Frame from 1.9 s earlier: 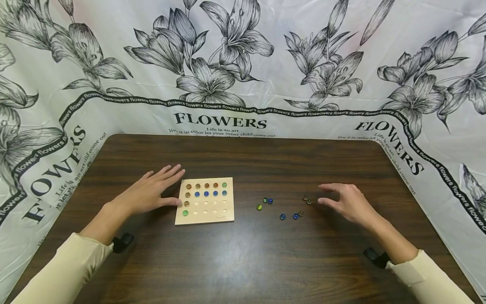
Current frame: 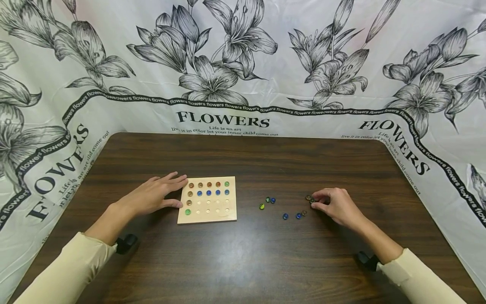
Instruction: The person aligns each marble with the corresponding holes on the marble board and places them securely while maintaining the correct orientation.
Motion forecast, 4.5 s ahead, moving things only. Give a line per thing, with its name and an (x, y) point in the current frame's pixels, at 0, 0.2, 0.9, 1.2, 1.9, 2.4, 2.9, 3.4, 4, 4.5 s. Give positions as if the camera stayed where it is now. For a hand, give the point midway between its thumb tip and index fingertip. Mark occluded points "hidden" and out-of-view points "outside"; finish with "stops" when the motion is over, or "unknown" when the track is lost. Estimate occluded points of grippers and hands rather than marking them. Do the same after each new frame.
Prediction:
clear glass marble: (312, 201) (313, 201) (315, 199) (316, 196) (287, 191) (252, 200) (226, 206) (206, 210) (199, 209) (199, 210)
right hand: (308, 203) (307, 203) (310, 202) (311, 199) (281, 193) (245, 202) (219, 210) (199, 213) (193, 211) (192, 212)

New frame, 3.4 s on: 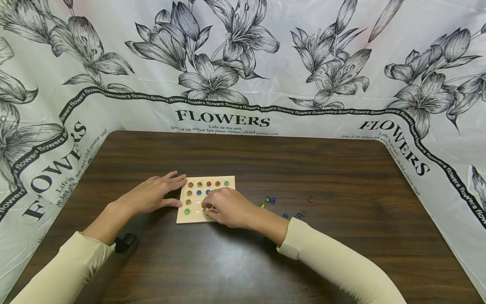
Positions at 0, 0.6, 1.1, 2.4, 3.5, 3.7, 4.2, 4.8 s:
amber glass marble: (311, 199) (311, 199) (311, 199) hidden (310, 199) (310, 199) (295, 191) (263, 189)
right hand: (199, 213) (192, 211) (192, 212) (289, 189) (304, 201) (304, 201) (289, 193) (255, 192)

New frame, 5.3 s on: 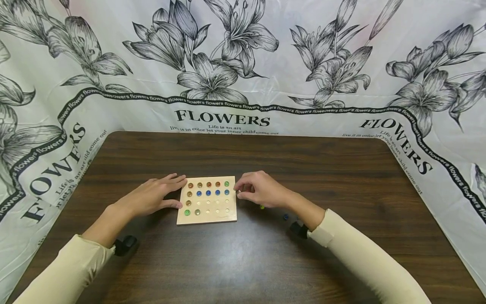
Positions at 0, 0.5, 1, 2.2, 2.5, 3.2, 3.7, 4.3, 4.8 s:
amber glass marble: (238, 193) (217, 200) (204, 201) (198, 202) stops
right hand: (231, 195) (209, 203) (196, 205) (190, 205) (190, 205) (238, 194) (287, 203) (299, 213) (298, 215)

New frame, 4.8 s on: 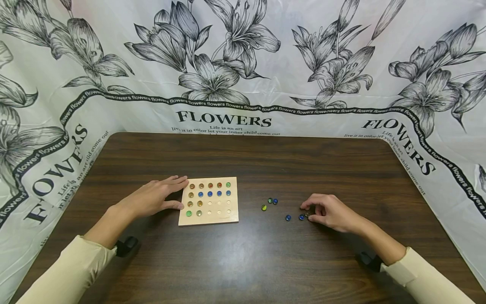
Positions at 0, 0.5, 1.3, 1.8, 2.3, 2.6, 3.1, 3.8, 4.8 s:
amber glass marble: (307, 214) (306, 213) (278, 192) (238, 196) (215, 202) (209, 201) stops
right hand: (300, 216) (300, 216) (271, 195) (230, 199) (207, 205) (204, 205) (203, 207) (223, 200) (288, 212)

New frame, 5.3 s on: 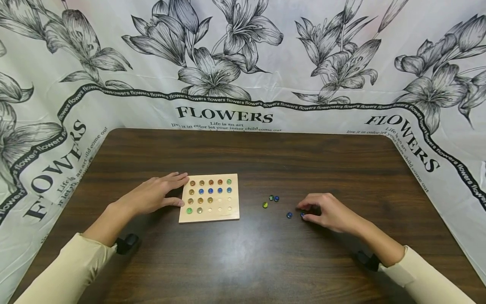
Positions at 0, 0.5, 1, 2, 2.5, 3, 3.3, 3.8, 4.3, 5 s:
blue glass marble: (303, 215) (302, 213) (293, 207) (238, 200) (212, 208) stops
right hand: (295, 216) (296, 216) (287, 210) (231, 204) (204, 210) (200, 211) (202, 212) (222, 206) (267, 204) (282, 216)

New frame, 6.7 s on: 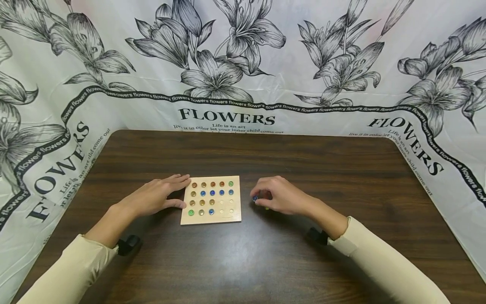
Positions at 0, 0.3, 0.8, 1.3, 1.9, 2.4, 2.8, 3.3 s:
blue glass marble: (256, 198) (239, 199) (224, 200) stops
right hand: (248, 202) (232, 202) (216, 203) (212, 204) (223, 196) (262, 188) (273, 200) (272, 202)

